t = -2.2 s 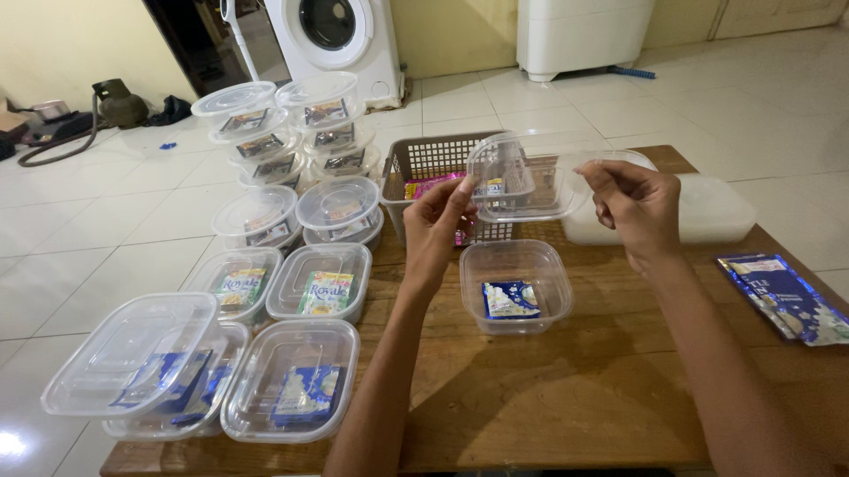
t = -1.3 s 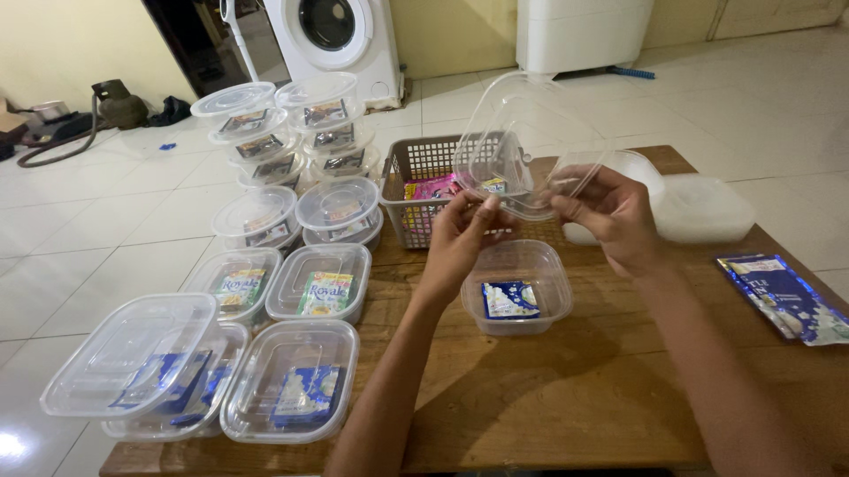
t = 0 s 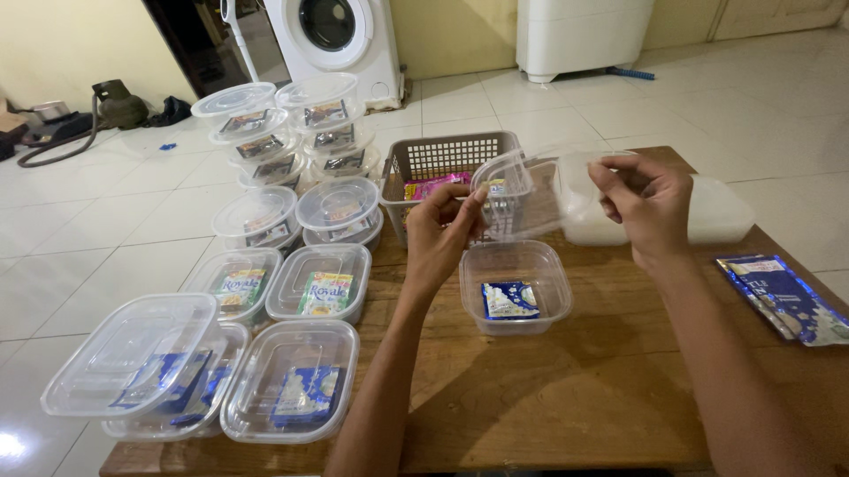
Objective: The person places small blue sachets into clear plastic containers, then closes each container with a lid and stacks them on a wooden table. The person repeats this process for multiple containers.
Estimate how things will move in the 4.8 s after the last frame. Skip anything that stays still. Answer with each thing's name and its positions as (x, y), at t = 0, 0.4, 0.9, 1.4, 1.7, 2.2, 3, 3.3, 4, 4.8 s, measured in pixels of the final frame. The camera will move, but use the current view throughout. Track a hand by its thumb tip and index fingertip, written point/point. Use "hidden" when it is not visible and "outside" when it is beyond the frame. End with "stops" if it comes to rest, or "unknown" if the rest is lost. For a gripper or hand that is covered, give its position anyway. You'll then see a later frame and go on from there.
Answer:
clear square plastic lid: (533, 193) (531, 194) (522, 148) (521, 160) (533, 162) (573, 162) (523, 218) (526, 260) (520, 279) (519, 284)
left hand: (481, 195)/(483, 196) (474, 192)/(477, 199) (483, 201)/(487, 195) (487, 202)/(478, 185) (504, 213)/(495, 196) (541, 238)/(537, 214) (462, 196)/(462, 181) (469, 237)/(473, 225) (463, 255)/(466, 243) (514, 255)/(496, 241)
right hand: (594, 168)/(596, 167) (584, 176)/(589, 169) (570, 188)/(565, 177) (574, 185)/(587, 164) (554, 191)/(561, 171) (590, 174)/(582, 168) (569, 202)/(564, 163) (557, 245)/(551, 222) (552, 256)/(549, 249) (523, 252)/(517, 235)

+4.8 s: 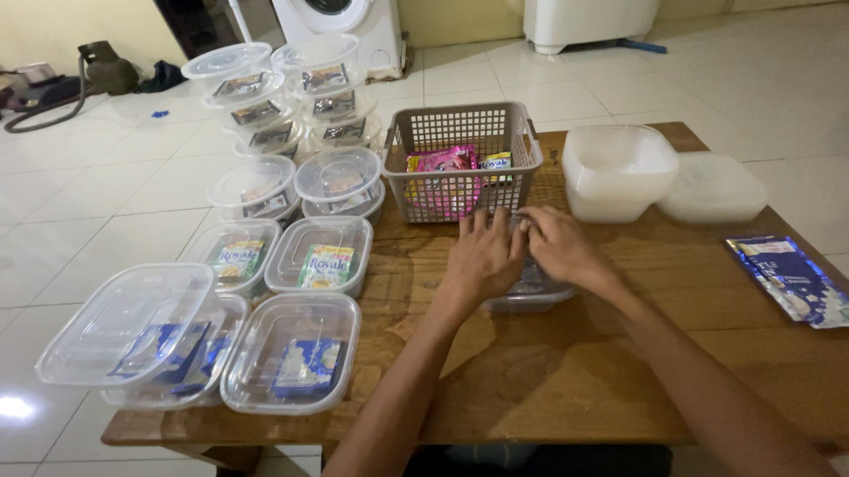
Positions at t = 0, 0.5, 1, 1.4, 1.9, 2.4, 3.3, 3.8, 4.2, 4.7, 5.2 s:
clear square plastic lid: (525, 261) (527, 260) (492, 253) (316, 288) (242, 318) (243, 318) (274, 287) (288, 307) (260, 321) (249, 318) (246, 322)
clear square plastic container: (525, 274) (525, 271) (475, 262) (289, 305) (234, 332) (243, 331) (280, 300) (291, 319) (267, 332) (257, 328) (254, 332)
left hand: (523, 230)/(504, 216) (513, 238)/(476, 216) (471, 261)/(420, 210) (279, 340)/(241, 306) (190, 380)/(157, 352) (196, 380)/(159, 355) (392, 318)/(346, 273) (326, 378)/(295, 337) (302, 391)/(285, 361) (305, 383)/(291, 352) (382, 354)/(365, 320)
right hand: (531, 228)/(525, 210) (528, 227)/(535, 214) (522, 238)/(529, 221) (383, 301)/(384, 236) (293, 318)/(307, 263) (290, 314)/(313, 254) (498, 216)/(493, 211) (362, 373)/(334, 271) (325, 364)/(289, 287) (339, 353)/(300, 271) (454, 257)/(446, 214)

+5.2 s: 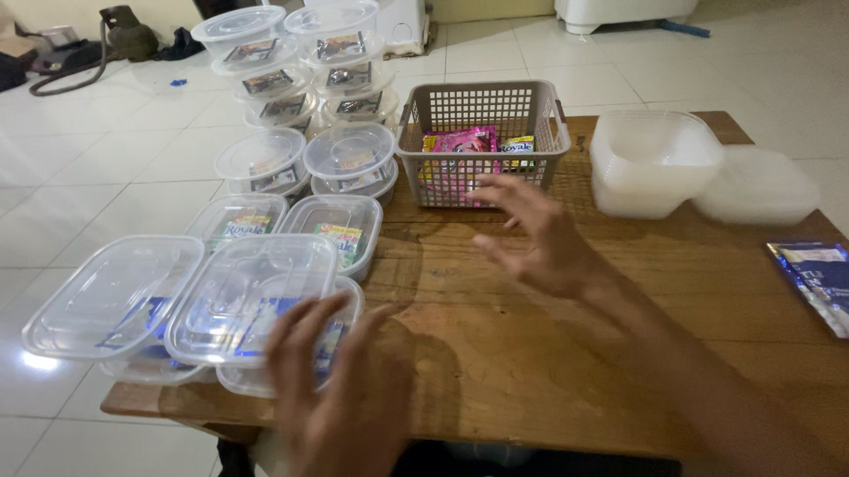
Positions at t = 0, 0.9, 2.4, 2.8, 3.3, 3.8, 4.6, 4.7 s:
clear square plastic container: hidden (666, 153) (695, 110) (665, 71) (558, 119) (556, 175) (549, 246) (550, 246)
left hand: (396, 347)/(380, 309) (638, 141)/(603, 139) (650, 121)/(628, 123) (590, 117)/(581, 83) (498, 157)/(490, 125) (489, 168)/(482, 188) (502, 230)/(481, 261) (503, 234)/(480, 260)
right hand: (477, 243)/(470, 196) (739, 148)/(741, 152) (760, 131)/(766, 108) (720, 121)/(732, 104) (614, 158)/(627, 129) (618, 167)/(622, 194) (594, 225)/(606, 244) (593, 229)/(609, 251)

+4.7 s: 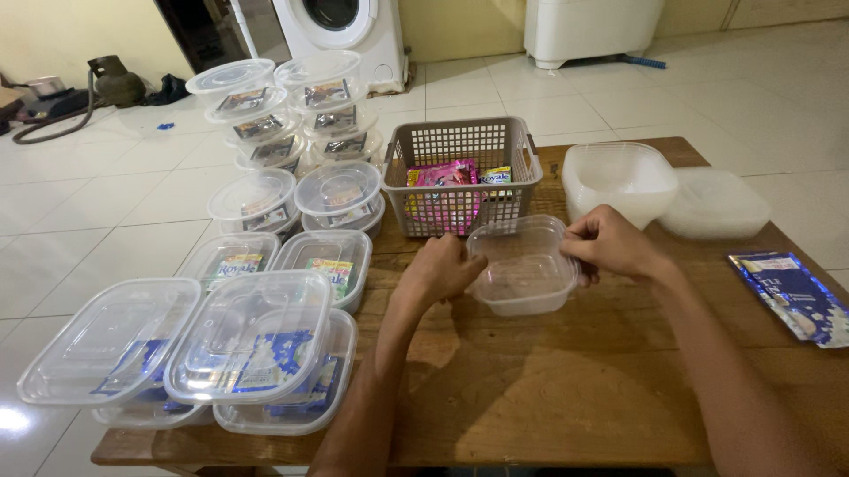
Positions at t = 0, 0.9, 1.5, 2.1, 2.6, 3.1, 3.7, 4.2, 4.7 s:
clear square plastic container: (523, 265) (529, 273) (525, 256) (521, 202) (526, 194) (519, 196) (533, 186) (527, 155) (528, 166)
left hand: (479, 256)/(460, 281) (482, 261)/(462, 305) (481, 246)/(468, 225) (493, 230)/(489, 204) (448, 192)/(446, 180) (504, 205)/(472, 169) (481, 199)/(475, 173) (480, 197)/(485, 180) (489, 204)/(496, 215)
right hand: (560, 247)/(575, 267) (564, 260)/(579, 277) (556, 236)/(567, 248) (564, 236)/(569, 154) (532, 261)/(568, 147) (532, 259)/(565, 152) (556, 216)/(590, 157) (602, 175)/(583, 158) (567, 200)/(577, 150)

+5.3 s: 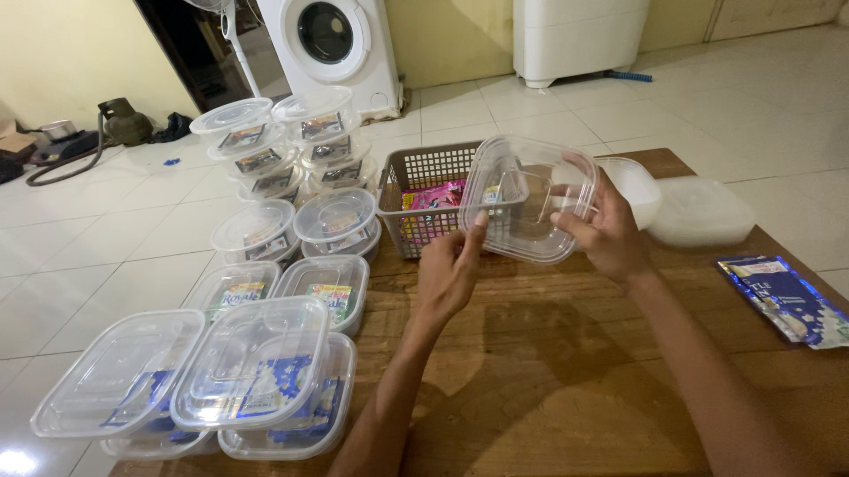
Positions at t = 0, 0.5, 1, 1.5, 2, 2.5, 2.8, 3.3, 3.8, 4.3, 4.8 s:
clear square plastic container: (528, 199) (528, 262) (516, 299) (512, 299) (506, 299) stops
blue detergent sachet: (788, 301) (788, 301) (788, 301) (788, 301) (788, 301) (736, 297) (728, 303) (482, 269) (445, 233) (467, 226) (474, 227)
left hand: (482, 217)/(470, 264) (488, 238)/(479, 220) (469, 269)/(470, 250) (465, 272)/(470, 253) (477, 262)/(460, 255) (475, 264)/(454, 239) (469, 263)/(451, 237) (514, 255)/(499, 224) (514, 245)/(508, 223) (498, 231)/(505, 236) (498, 235)/(507, 229)
right hand: (554, 219)/(566, 157) (540, 237)/(535, 209) (534, 260)/(523, 250) (525, 261)/(520, 250) (708, 226)/(733, 215) (734, 268)/(751, 264) (733, 264)/(749, 261) (647, 181)/(647, 181) (534, 230)/(528, 217) (524, 237)/(521, 234) (526, 235)/(521, 226)

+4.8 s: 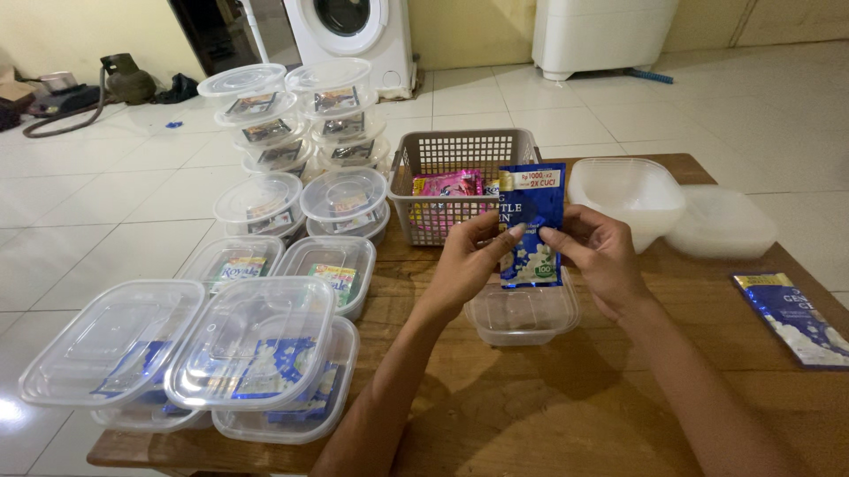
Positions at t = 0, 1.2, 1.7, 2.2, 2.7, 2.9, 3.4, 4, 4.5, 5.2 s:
blue detergent sachet: (531, 225) (566, 242) (537, 220) (557, 248) (554, 261) (564, 259) (568, 258) (566, 261) (551, 255) (558, 251)
left hand: (519, 231)/(527, 225) (517, 240)/(526, 219) (536, 253)/(531, 234) (529, 248)/(529, 225) (505, 244)/(528, 234) (509, 241)/(531, 234) (503, 245)/(528, 221) (505, 209)/(515, 199) (527, 235)/(518, 212) (534, 248)/(520, 235)
right hand: (546, 233)/(542, 223) (568, 227)/(569, 197) (535, 234)/(534, 219) (557, 222)/(554, 207) (564, 241)/(554, 230) (568, 238)/(566, 241) (569, 243)/(568, 243) (566, 246)/(562, 243) (569, 220)/(545, 211) (554, 226)/(544, 220)

